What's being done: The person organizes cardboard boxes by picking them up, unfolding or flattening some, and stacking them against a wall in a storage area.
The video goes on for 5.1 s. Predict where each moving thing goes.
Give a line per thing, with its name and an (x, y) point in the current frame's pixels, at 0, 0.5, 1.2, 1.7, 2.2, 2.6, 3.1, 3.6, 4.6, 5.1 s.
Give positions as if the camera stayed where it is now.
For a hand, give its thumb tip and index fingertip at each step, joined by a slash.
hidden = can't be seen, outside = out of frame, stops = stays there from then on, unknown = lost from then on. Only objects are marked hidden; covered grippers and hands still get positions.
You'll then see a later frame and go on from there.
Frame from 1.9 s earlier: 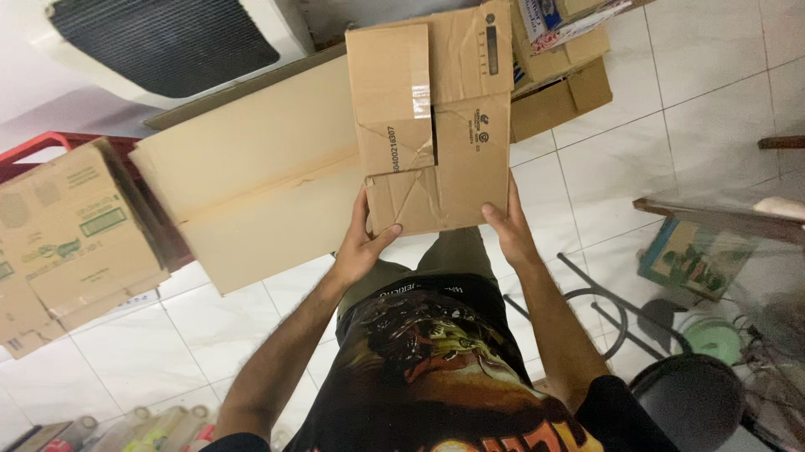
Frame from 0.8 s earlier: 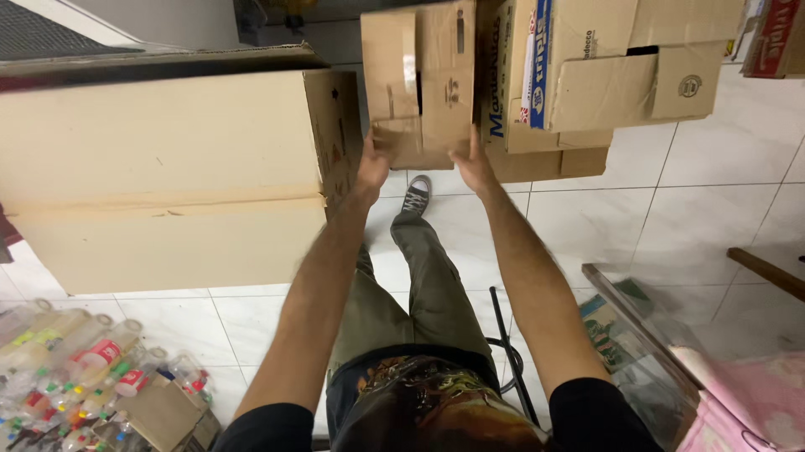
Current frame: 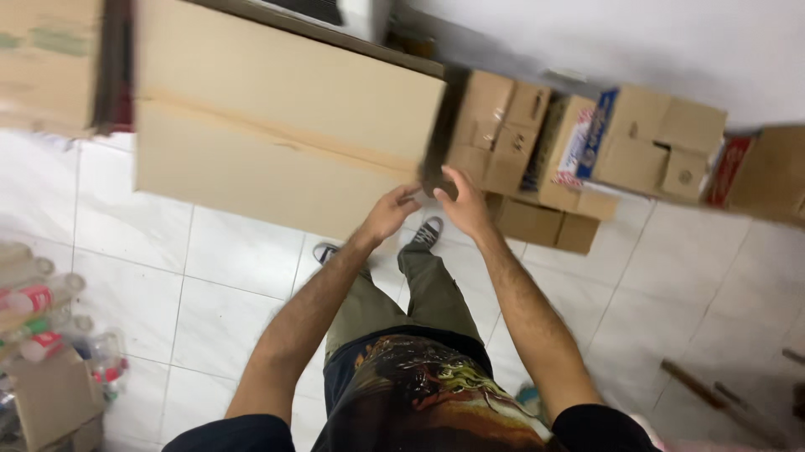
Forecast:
cardboard box with green Cada Dia print: (44, 60) (44, 60) (44, 60) (19, 38) outside outside (95, 221) (253, 140) (269, 153) (263, 146)
left hand: (422, 202)/(420, 185) (223, 259)/(230, 243) (68, 172)/(82, 163) (28, 115)/(44, 116) (42, 161)/(54, 160) outside outside/(8, 134) (115, 150)/(115, 159) (201, 223)/(213, 197) (227, 138)/(162, 65)
right hand: (435, 186)/(443, 164) (206, 221)/(207, 197) (82, 47)/(89, 15) outside (10, 32)/(33, 29) outside (46, 330)/(42, 328) (249, 268)/(243, 270) (331, 158)/(322, 113) (310, 110)/(309, 121)

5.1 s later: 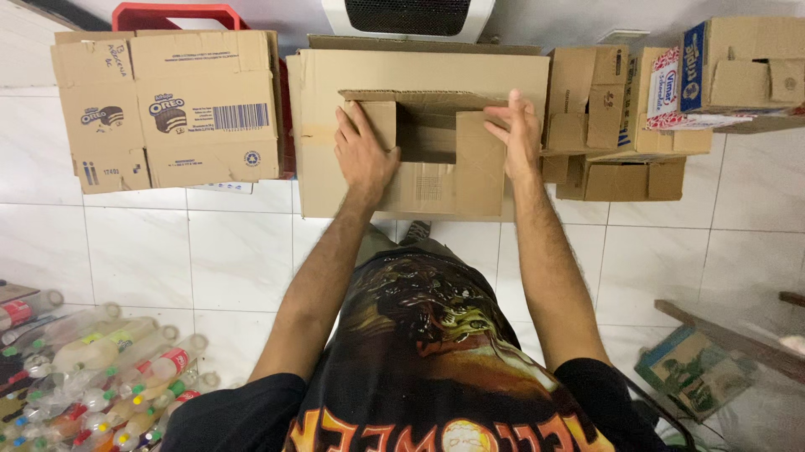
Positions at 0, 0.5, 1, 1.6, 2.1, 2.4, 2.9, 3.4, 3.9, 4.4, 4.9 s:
cardboard box with green Cada Dia print: (430, 151) (430, 154) (429, 158) (427, 157) (431, 165) (430, 162) (429, 160) (427, 165) (427, 167) (419, 176) (473, 174)
left hand: (397, 152)/(351, 102) (344, 139)/(333, 122) (380, 148)/(344, 116) (366, 132)/(340, 123) (359, 181)/(356, 160) (408, 237)/(395, 200) (403, 167)/(355, 128) (370, 151)/(354, 137) (375, 144)/(354, 134) (387, 195)/(364, 181) (405, 171)/(369, 136)
right hand: (513, 93)/(487, 111) (498, 138)/(499, 130) (484, 141)/(512, 140) (490, 133)/(510, 122) (500, 167)/(510, 159) (489, 172)/(508, 159) (474, 159)/(472, 160) (482, 121)/(468, 132) (474, 147)/(485, 150) (471, 171)/(491, 174) (504, 211)/(530, 204)

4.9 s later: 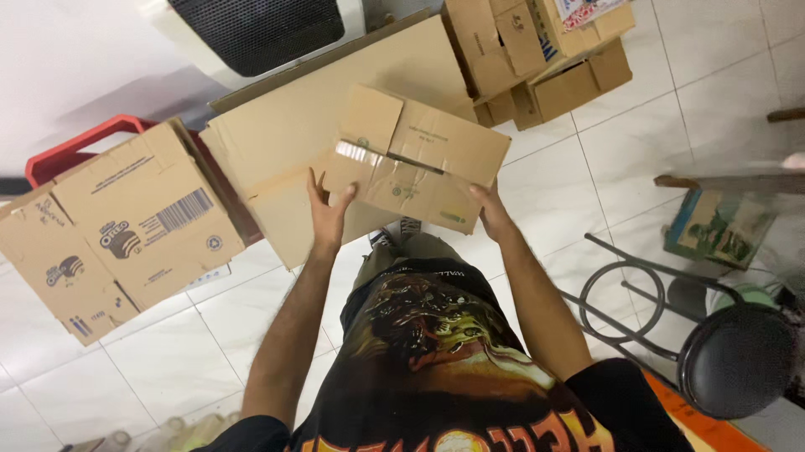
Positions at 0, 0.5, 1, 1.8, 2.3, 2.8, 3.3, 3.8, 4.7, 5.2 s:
cardboard box with green Cada Dia print: (419, 158) (518, 56) (524, 3) (504, 13) stops
Oreo cardboard box: (119, 229) (119, 229) (119, 229) (119, 229) (119, 229) (119, 229) (143, 226) (124, 222) (338, 174) (364, 136)
left hand: (355, 187)/(307, 170) (527, 124)/(470, 106) (536, 42)/(490, 56) (502, 74)/(479, 78) (430, 157)/(419, 152) (315, 291)/(314, 283) (281, 303)/(284, 299) (173, 313)/(106, 328) (342, 311)/(322, 263) (296, 180)/(299, 181)
right hand: (461, 180)/(485, 159) (533, 125)/(538, 116) (578, 42)/(578, 46) (552, 68)/(560, 53) (451, 136)/(445, 119) (316, 252)/(306, 242) (233, 233)/(247, 226) (177, 243)/(183, 234) (357, 250)/(350, 201) (409, 137)/(408, 128)

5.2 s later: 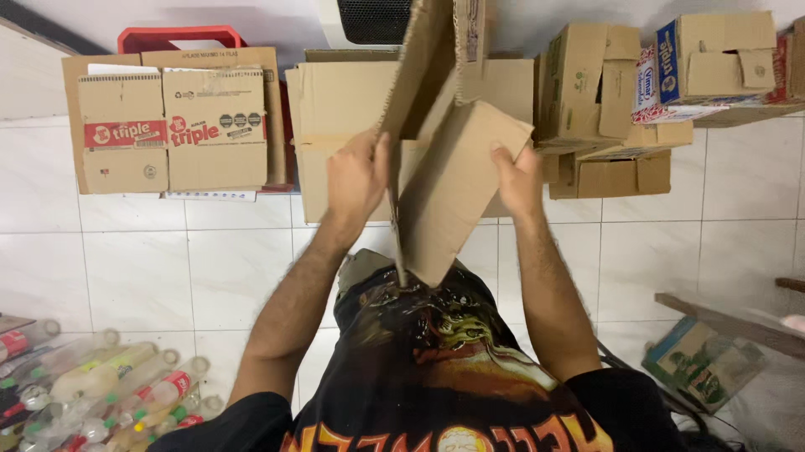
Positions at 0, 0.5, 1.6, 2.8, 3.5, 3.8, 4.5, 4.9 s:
Oreo cardboard box: (447, 132) (460, 129) (456, 122) (455, 140) (437, 158) (432, 155) (432, 165) (454, 109)
left hand: (387, 137)/(385, 141) (385, 208)/(373, 181) (383, 174)/(401, 141) (455, 205)/(452, 208) (444, 165)/(413, 123) (418, 146)/(398, 128) (436, 180)/(394, 147) (372, 182)/(378, 143)
right hand: (492, 146)/(491, 139) (545, 59)/(553, 17) (527, 50)/(493, 16) (502, 72)/(477, 53) (491, 75)/(478, 86) (484, 98)/(478, 110) (469, 137)/(479, 129) (561, 141)/(534, 109)

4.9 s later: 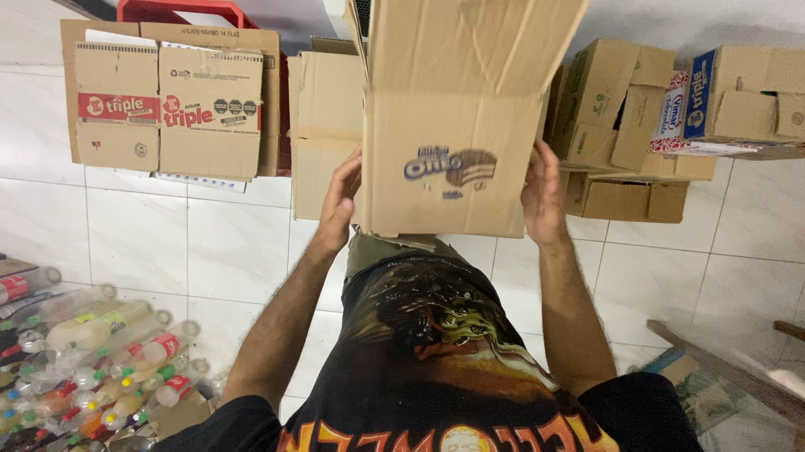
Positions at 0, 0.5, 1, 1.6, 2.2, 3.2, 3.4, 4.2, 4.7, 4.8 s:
Oreo cardboard box: (453, 126) (430, 152) (437, 155) (435, 153) (426, 144) (423, 149) (423, 153) (584, 229) outside outside
left hand: (349, 202)/(364, 156) (415, 218)/(391, 166) (425, 278)/(422, 211) (415, 277)/(431, 224) (434, 181)/(399, 134) (422, 179)/(400, 141) (406, 201)/(377, 168) (508, 264)/(489, 207) (724, 339)/(696, 278) (750, 342)/(721, 281)
right hand: (557, 182)/(537, 138) (448, 188)/(483, 163) (476, 191)/(493, 156) (480, 190)/(489, 157) (462, 140)/(464, 132) (448, 109)/(476, 102) (449, 181)/(470, 181) (549, 273)/(560, 264) (746, 369)/(738, 349) (767, 368)/(764, 349)

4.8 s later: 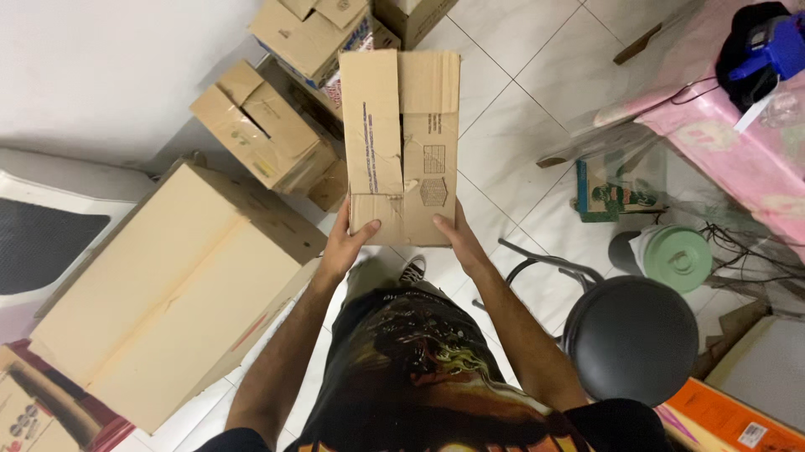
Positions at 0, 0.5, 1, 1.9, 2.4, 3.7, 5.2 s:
Oreo cardboard box: (400, 148) outside outside outside outside hidden hidden
left hand: (389, 215)/(357, 187) (447, 47)/(409, 37) outside outside outside (273, 340)/(270, 340) (99, 417)/(115, 416)
right hand: (426, 213)/(446, 185) (488, 48)/(501, 48) outside outside outside (266, 321)/(260, 318) (136, 422)/(139, 407)

